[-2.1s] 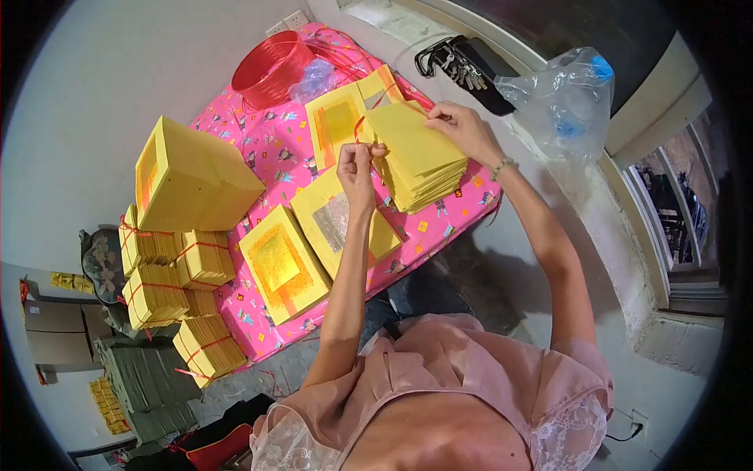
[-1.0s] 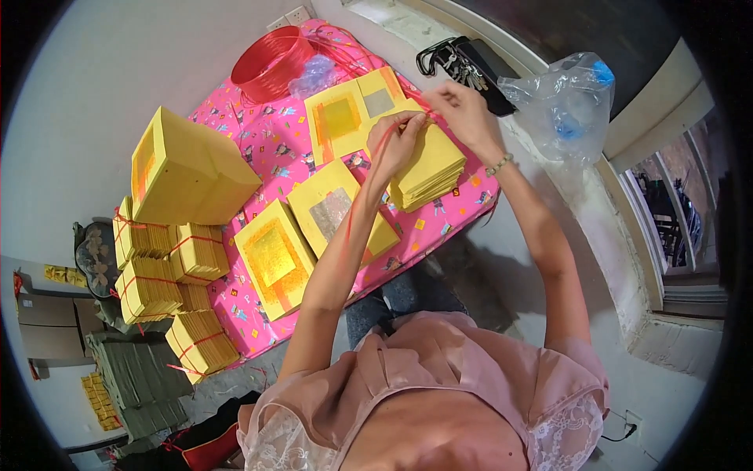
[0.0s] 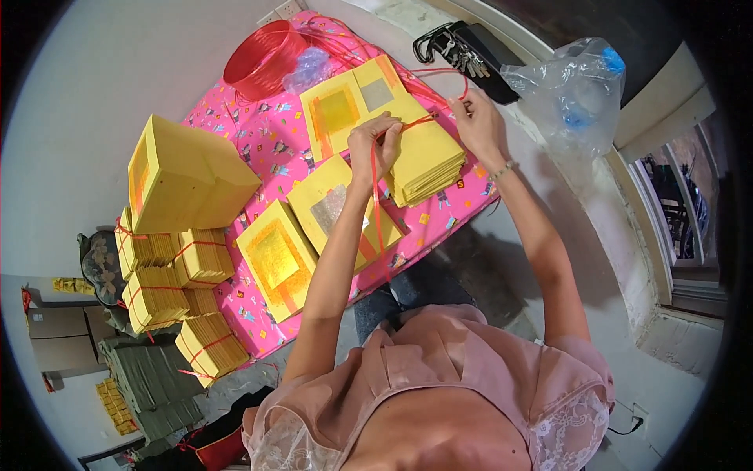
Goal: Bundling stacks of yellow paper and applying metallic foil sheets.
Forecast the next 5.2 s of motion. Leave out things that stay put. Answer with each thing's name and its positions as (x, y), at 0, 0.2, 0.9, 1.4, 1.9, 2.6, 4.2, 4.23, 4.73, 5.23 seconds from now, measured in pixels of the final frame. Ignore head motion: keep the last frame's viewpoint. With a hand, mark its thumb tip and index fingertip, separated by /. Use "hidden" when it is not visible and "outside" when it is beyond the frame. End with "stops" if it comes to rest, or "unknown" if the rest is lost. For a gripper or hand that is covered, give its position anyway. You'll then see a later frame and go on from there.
stack of folded yellow paper: (421, 153) (422, 152) (405, 148) (417, 131) (424, 153) (424, 149) (440, 158) stops
red plastic ribbon: (412, 124) (415, 125) (406, 131) (406, 123) (424, 144) (429, 143) (450, 109) (450, 106) (467, 119) (472, 136)
left hand: (398, 125)/(398, 121) (395, 127)/(397, 123) (373, 95)/(369, 100) (356, 97)/(369, 106) (368, 136)/(380, 137) (353, 133)/(366, 130) (449, 112)/(446, 112) (453, 116)/(451, 116) (467, 117)/(471, 120) (466, 132)/(477, 118)
right hand: (449, 98)/(459, 105) (469, 131)/(473, 139) (439, 184)/(436, 189) (471, 154)/(471, 156) (480, 168)/(476, 171) (487, 141)/(483, 138) (463, 112)/(466, 107) (461, 110)/(463, 105) (480, 133)/(489, 135) (473, 111)/(459, 121)

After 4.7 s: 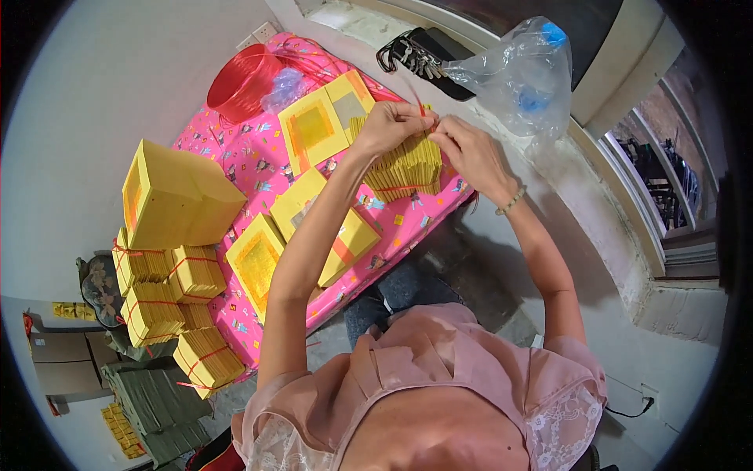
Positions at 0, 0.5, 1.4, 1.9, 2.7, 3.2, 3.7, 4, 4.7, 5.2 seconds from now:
red plastic ribbon: (428, 120) (437, 135) (429, 130) (434, 126) (405, 117) (413, 115) (412, 137) (411, 142) (405, 130) (409, 135)
left hand: (428, 118)/(434, 121) (429, 133)/(437, 118) (409, 133)/(406, 129) (419, 121)/(418, 121) (421, 128)/(418, 130) (410, 119)/(412, 127) (412, 127)/(413, 129) (405, 132)/(411, 127) (410, 131)/(408, 123) (396, 150)/(394, 146)
right hand: (440, 131)/(451, 132) (435, 112)/(422, 124) (457, 132)/(468, 134) (450, 133)/(460, 134) (414, 109)/(432, 104) (429, 126)/(440, 116) (429, 143)/(424, 137) (430, 122)/(423, 116) (424, 126)/(425, 122) (440, 126)/(442, 121)

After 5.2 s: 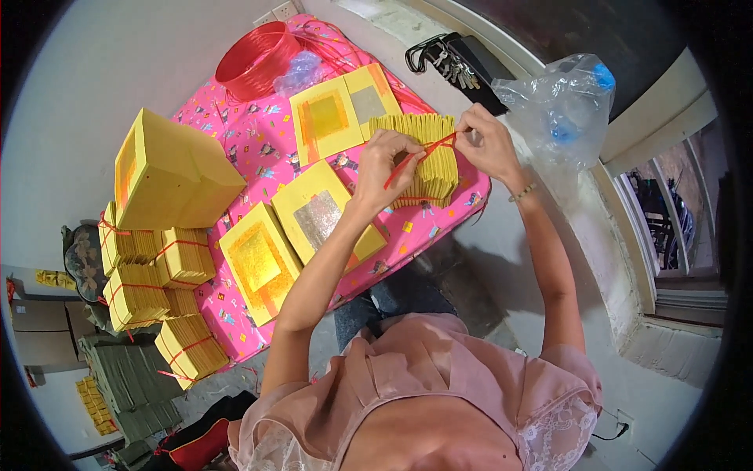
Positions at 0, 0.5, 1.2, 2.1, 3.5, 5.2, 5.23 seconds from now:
stack of folded yellow paper: (415, 160) (415, 164) (420, 163) (410, 159) (411, 162) (411, 180) (412, 181)
left hand: (417, 155)/(416, 150) (437, 123)/(423, 112) (437, 125)/(428, 121) (351, 142)/(371, 134) (409, 165)/(371, 139) (448, 138)/(422, 132) (448, 137)/(422, 132)
right hand: (464, 136)/(467, 132) (443, 118)/(437, 122) (461, 148)/(463, 127) (430, 190)/(443, 162) (443, 176)/(453, 146) (455, 192)/(446, 159) (454, 193)/(446, 158)

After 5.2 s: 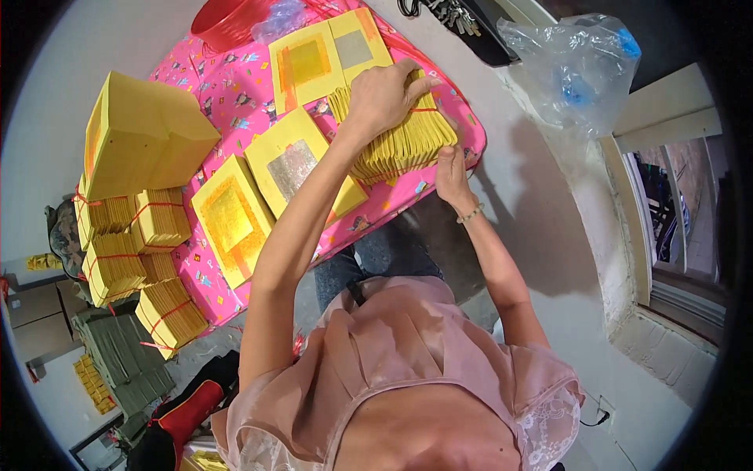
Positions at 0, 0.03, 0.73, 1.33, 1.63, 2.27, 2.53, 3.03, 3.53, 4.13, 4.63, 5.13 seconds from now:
stack of folded yellow paper: (398, 130) (398, 131) (393, 129) (393, 127) (392, 129) (395, 126) (394, 127) (404, 130) (393, 128) (399, 127) (399, 122) (284, 127)
left hand: (441, 85)/(412, 78) (441, 85)/(412, 78) (401, 62)/(396, 56) (412, 91)/(392, 80) (379, 64)/(370, 57) (403, 100)/(354, 78) (402, 101)/(362, 86) (406, 94)/(365, 69) (425, 101)/(417, 65) (382, 114)/(351, 76) (380, 115)/(352, 92) (260, 171)/(246, 125)
right hand: (446, 146)/(438, 109) (446, 146)/(438, 108) (403, 161)/(436, 118) (415, 142)/(438, 119) (419, 141)/(440, 117) (410, 115)/(430, 72) (412, 116)/(430, 72) (436, 106)/(437, 76) (430, 101)/(428, 75) (444, 112)/(445, 83) (460, 104)/(433, 96) (367, 97)/(332, 46)

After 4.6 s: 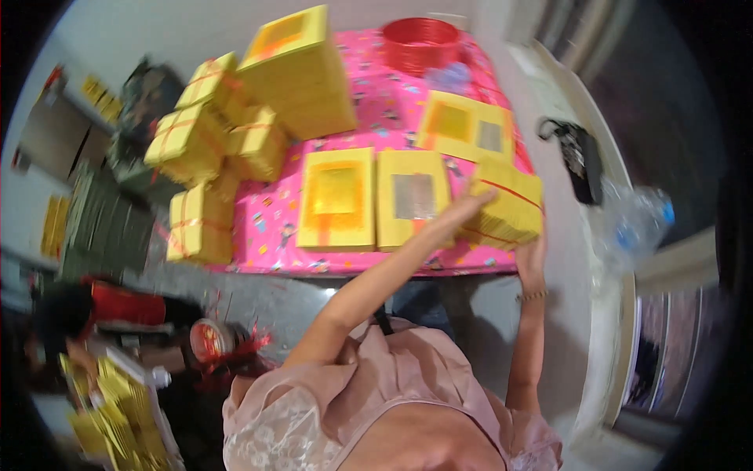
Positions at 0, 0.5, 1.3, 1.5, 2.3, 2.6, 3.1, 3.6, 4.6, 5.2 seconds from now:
stack of folded yellow paper: (502, 206) (462, 157) (140, 227) (157, 210) (164, 210) stops
yellow paper with silver foil: (413, 197) (413, 197) (413, 197) (413, 197) (413, 197) (413, 197) (410, 197) (411, 198) (412, 173) (412, 179)
left hand: (497, 193)/(480, 166) (439, 171)/(420, 135) (150, 264)/(159, 232) (164, 246)/(171, 228) (162, 256)/(164, 250) (194, 264)/(185, 262) (404, 250)/(405, 229) (402, 246)/(404, 235) (419, 211)/(429, 186) unknown
right hand: (544, 216)/(526, 202) (540, 174)/(521, 133) (140, 229)/(130, 197) (149, 228)/(145, 198) (327, 208)/(321, 191) (436, 237)/(432, 217) (437, 240)/(436, 231) (437, 237)/(436, 231) (437, 164)/(442, 165) (423, 151)/(430, 148)

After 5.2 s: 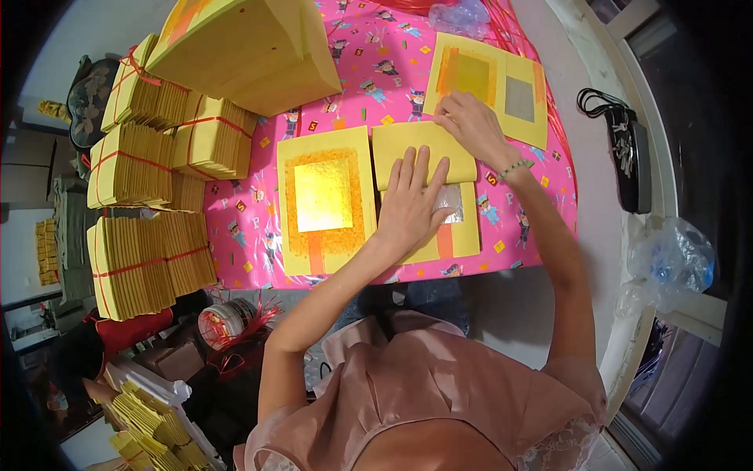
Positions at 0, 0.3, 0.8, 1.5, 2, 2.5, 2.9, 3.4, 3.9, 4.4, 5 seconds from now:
yellow paper with silver foil: (424, 153) (423, 154) (420, 152) (420, 152) (420, 151) (421, 145) (463, 140) (512, 184) (523, 195) stops
right hand: (438, 119)/(446, 113) (415, 132)/(415, 121) (450, 179)/(443, 154) (447, 211)/(440, 175) (444, 208)/(434, 177) (440, 178)/(438, 162) (481, 145)/(484, 130) (538, 198)/(551, 179) (464, 252)/(461, 232) (466, 238)/(466, 230) (465, 237)/(464, 231)

